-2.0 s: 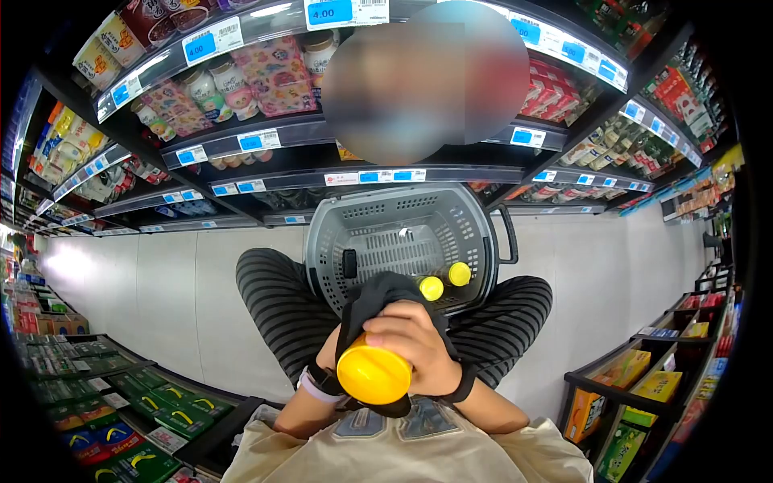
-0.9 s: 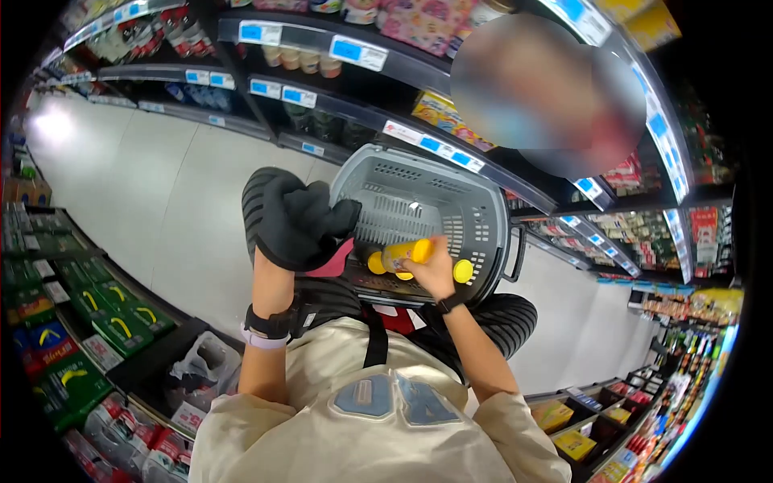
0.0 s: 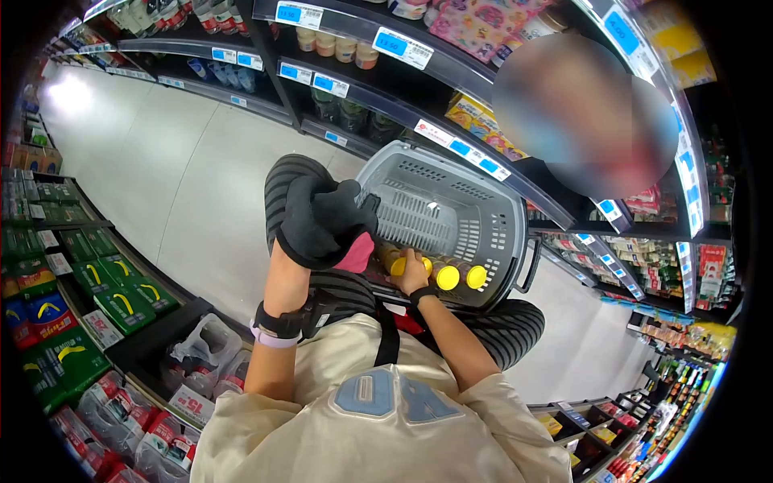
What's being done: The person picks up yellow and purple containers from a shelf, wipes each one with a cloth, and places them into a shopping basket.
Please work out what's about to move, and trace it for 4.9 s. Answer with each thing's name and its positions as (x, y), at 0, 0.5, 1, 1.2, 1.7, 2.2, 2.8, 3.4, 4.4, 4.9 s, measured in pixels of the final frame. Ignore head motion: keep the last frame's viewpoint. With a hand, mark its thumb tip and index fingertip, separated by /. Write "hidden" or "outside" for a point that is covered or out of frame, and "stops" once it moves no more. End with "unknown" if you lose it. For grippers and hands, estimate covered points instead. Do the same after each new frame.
dark gray cloth: (326, 221) (337, 227) (356, 238) (359, 239) (392, 259) (384, 273) (460, 309) (499, 331) (516, 335) (522, 347)
yellow lidded cup: hidden hidden hidden hidden hidden hidden (591, 325) (555, 357) (530, 369) (544, 369)
left hand: (340, 222)/(334, 201) (373, 226)/(380, 217) (395, 233)/(394, 209) (328, 237)/(343, 199) (375, 234)/(401, 212) (408, 290)/(431, 267) (490, 348)/(504, 301) (520, 355)/(536, 310) (495, 394)/(527, 335) (515, 383)/(550, 335)
right hand: (389, 276)/(403, 252) (390, 274)/(398, 249) (438, 252)/(449, 246) (481, 243)/(487, 236) unknown

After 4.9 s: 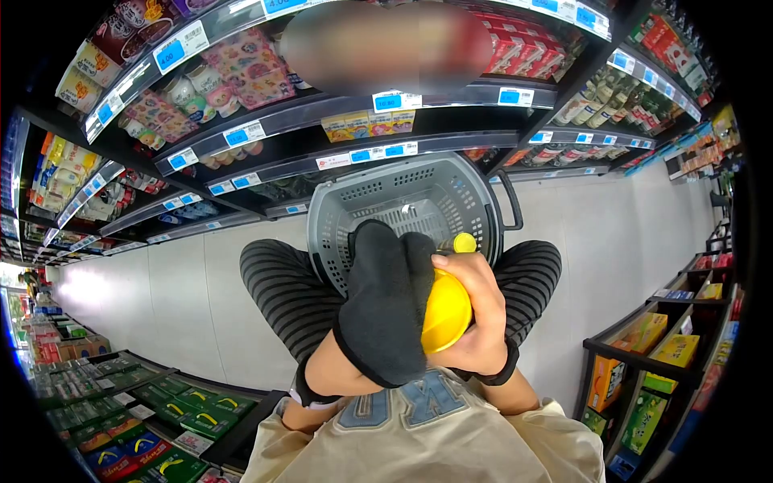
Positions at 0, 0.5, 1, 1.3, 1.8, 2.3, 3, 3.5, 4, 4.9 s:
dark gray cloth: (386, 302) (390, 300) (391, 294) (396, 281) (396, 266) (397, 270) (385, 307) (327, 275) (293, 287) (292, 287)
yellow lidded cup: (444, 312) (447, 302) (440, 307) (438, 303) (441, 291) (440, 295) (414, 294) (428, 262) (407, 261) (410, 268)
left hand: (421, 338)/(412, 276) (441, 310)/(421, 254) (433, 338)/(414, 293) (414, 298)/(418, 271) (412, 290)/(417, 255) (424, 294)/(423, 267) (415, 290)/(427, 266) (334, 250)/(334, 258) (286, 258)/(291, 268) (300, 262)/(286, 272)
right hand: (416, 338)/(432, 257) (421, 312)/(454, 249) (431, 317)/(439, 263) (421, 315)/(426, 258) (430, 306)/(451, 248) (413, 311)/(431, 259) (395, 324)/(420, 250) (420, 277)/(443, 221) (407, 267)/(415, 238) (408, 286)/(414, 253)

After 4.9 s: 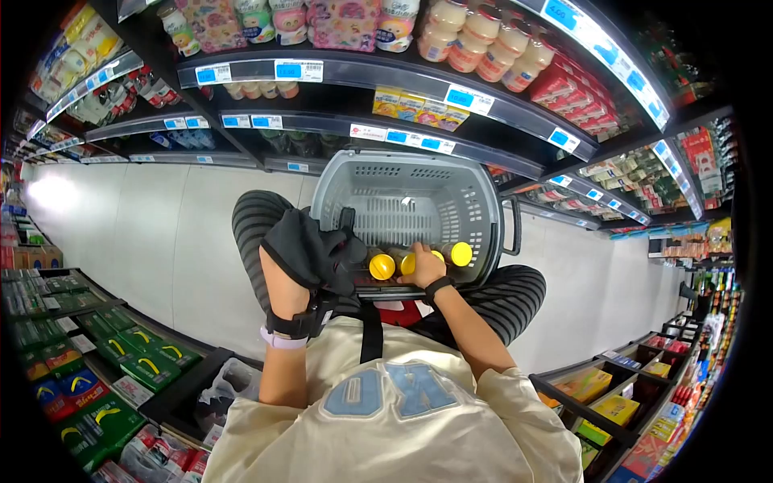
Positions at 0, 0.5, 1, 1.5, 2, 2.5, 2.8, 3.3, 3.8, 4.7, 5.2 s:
dark gray cloth: (314, 254) (332, 251) (335, 260) (353, 258) (445, 301) (444, 291) (432, 296) (427, 287) (429, 281) (380, 268) (380, 273)
yellow lidded cup: hidden outside outside (574, 200) (487, 310) (471, 336) (474, 309) (457, 329) (468, 302) (386, 324) (435, 296)
left hand: (332, 228)/(312, 235) (335, 222)/(336, 233) (352, 253)/(348, 249) (386, 267)/(431, 222) (467, 315)/(488, 275) (469, 300)/(483, 275) (462, 315)/(477, 272) (455, 312)/(464, 286) (448, 308)/(464, 277) (398, 278)/(413, 266) (406, 273)/(410, 253)
right hand: (400, 279)/(415, 248) (472, 172)/(495, 135) outside (543, 265)/(578, 144) (462, 322)/(515, 266) (453, 349)/(496, 295) (458, 322)/(487, 275) (438, 334)/(464, 282) (453, 310)/(482, 261) (392, 330)/(395, 307) (397, 311)/(472, 272)

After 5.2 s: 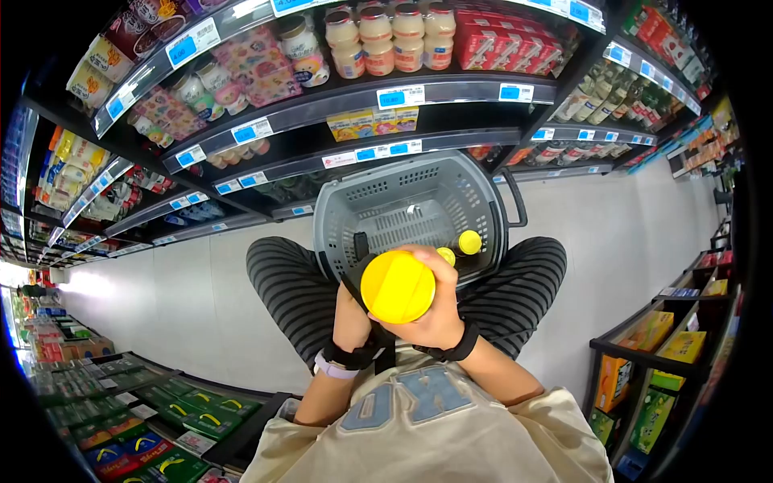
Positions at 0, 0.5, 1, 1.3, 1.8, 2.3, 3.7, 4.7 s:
dark gray cloth: (356, 280) (348, 281) (278, 271) (273, 269) (276, 276) (276, 283) (290, 259) (310, 248)
yellow lidded cup: (397, 287) (396, 271) (441, 201) (449, 214) (454, 226) (452, 236) (452, 227) (452, 227)
yellow lidded cup: outside outside outside outside outside outside outside (504, 33)
left hand: (380, 274)/(382, 255) (360, 269)/(365, 261) (270, 265)/(265, 253) (256, 264)/(257, 258) (268, 283)/(253, 269) (243, 293)/(246, 284) (264, 243)/(271, 237) (320, 235)/(315, 231)
right hand: (372, 310)/(415, 254) (386, 293)/(398, 236) (435, 206)/(453, 185) (439, 213)/(460, 193) (440, 220)/(452, 223) (441, 232)/(453, 228) outside (460, 38)/outside

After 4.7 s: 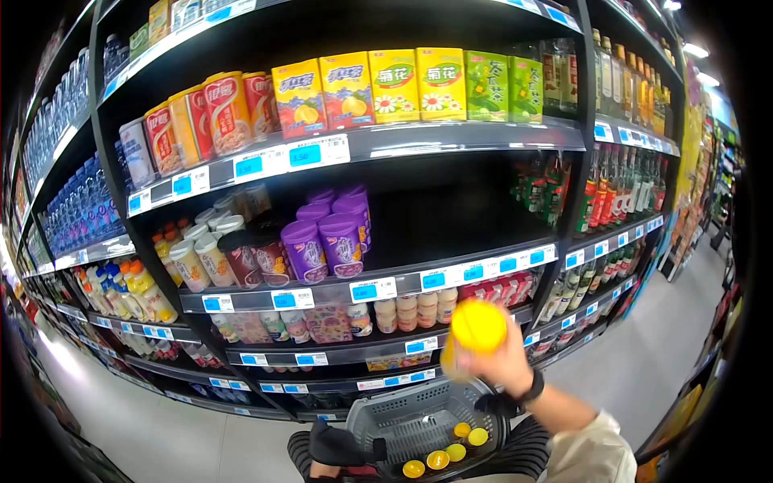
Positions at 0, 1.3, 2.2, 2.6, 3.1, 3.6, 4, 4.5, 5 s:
dark gray cloth: (341, 446) (432, 446) (417, 449) (414, 450) (416, 444) (419, 462) (421, 453) (413, 464) (399, 460)
yellow lidded cup: (473, 336) (467, 436) (447, 442) (444, 453) (439, 466) (444, 454) (437, 467) (441, 449) (431, 461)
left hand: (350, 437)/(346, 434) (462, 456)/(461, 445) (439, 459)/(437, 451) (435, 461)/(429, 451) (433, 458)/(429, 449) (437, 464)/(432, 449) (429, 450)/(435, 442) (431, 459)/(432, 442) (411, 459)/(417, 448)
right hand: (453, 353)/(469, 309) (450, 454)/(463, 417) (443, 453)/(446, 421) (434, 471)/(439, 433) (429, 481)/(433, 445) (435, 472)/(442, 435) outside/(435, 446) (429, 469)/(442, 431) (424, 481)/(427, 436)

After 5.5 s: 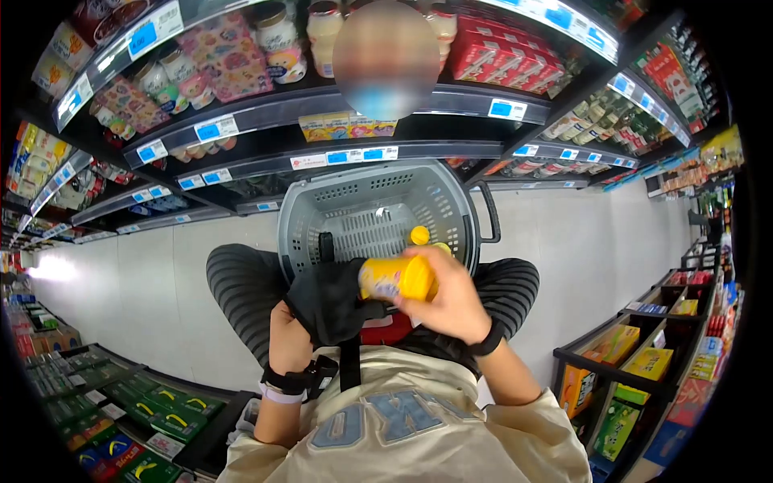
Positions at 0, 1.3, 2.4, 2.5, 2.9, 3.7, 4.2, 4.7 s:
dark gray cloth: (331, 302) (314, 276) (316, 274) (319, 277) (327, 305) (278, 330) (246, 304) (314, 304)
yellow lidded cup: (397, 278) (420, 229) (426, 234) stops
purple lidded cup: outside outside outside outside outside hidden (301, 311) (366, 292)
left hand: (322, 299)/(326, 281) (315, 285)/(316, 276) (323, 293)/(319, 276) (325, 298)/(321, 279) (346, 331)/(342, 308) (317, 324)/(322, 330) (318, 320)/(321, 308) (352, 312)/(354, 288)
right hand: (403, 293)/(414, 248) (411, 230)/(424, 220) (416, 216)/(424, 209) (416, 204)/(421, 198) (375, 101)/(387, 90) unknown

